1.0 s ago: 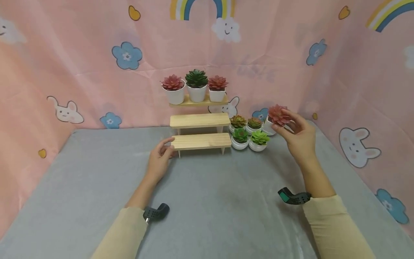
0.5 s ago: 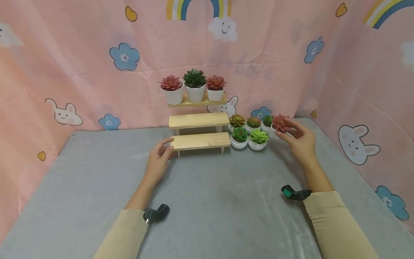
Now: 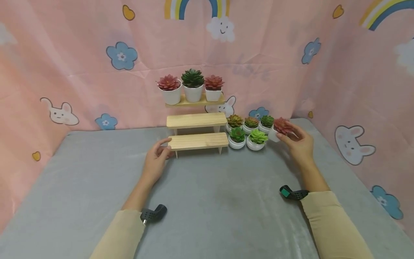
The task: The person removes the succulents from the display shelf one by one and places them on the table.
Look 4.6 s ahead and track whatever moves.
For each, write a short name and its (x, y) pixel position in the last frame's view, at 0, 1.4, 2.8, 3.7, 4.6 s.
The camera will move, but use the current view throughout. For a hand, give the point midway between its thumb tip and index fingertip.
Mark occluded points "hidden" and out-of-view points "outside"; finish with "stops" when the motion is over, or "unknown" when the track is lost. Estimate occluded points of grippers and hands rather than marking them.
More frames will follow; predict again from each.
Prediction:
pink succulent in small white pot: (281, 129) (275, 137) hidden hidden (272, 138)
red succulent in square white pot: (213, 88) (213, 88) (213, 88) (215, 92) (244, 103)
right hand: (285, 127) (281, 133) (227, 81) (215, 88) (246, 102)

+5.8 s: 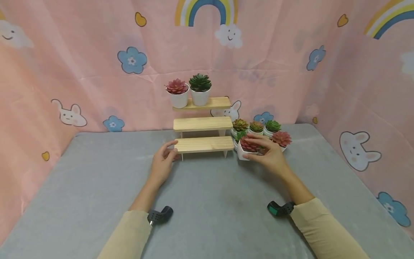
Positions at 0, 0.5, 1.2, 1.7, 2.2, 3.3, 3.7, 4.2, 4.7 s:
dark green succulent in round white pot: (200, 89) (200, 89) (200, 89) (200, 89) (200, 89) (200, 90) (202, 89) (222, 89) (248, 105)
right hand: (250, 147) (246, 153) (245, 155) (246, 150) (245, 120) (198, 84) (201, 82) (222, 80) (250, 97)

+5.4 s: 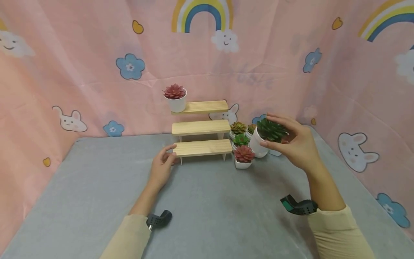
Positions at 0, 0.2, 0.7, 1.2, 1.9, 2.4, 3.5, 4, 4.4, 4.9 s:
dark green succulent in round white pot: (267, 137) (269, 138) (271, 144) (267, 149) (266, 152) (265, 153) (265, 155) (263, 158) stops
right hand: (270, 130) (272, 132) (272, 138) (268, 142) (265, 148) (264, 149) (265, 150) (257, 137) (233, 118) (200, 101)

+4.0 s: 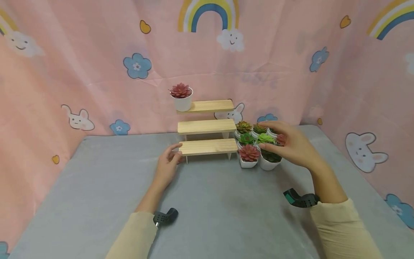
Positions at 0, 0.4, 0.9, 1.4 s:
right hand: (264, 136) (240, 117) (206, 100) (184, 95)

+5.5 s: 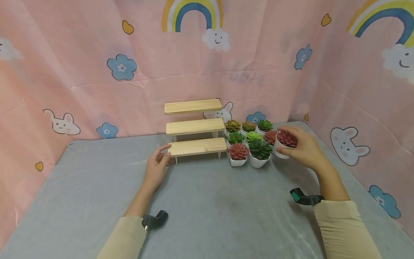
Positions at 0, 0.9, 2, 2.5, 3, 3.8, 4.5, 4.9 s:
red succulent in round white pot: (285, 143) (281, 148) (282, 149) (278, 150) (281, 151) stops
right hand: (281, 139) (277, 144) (279, 145) (275, 147) (278, 147) stops

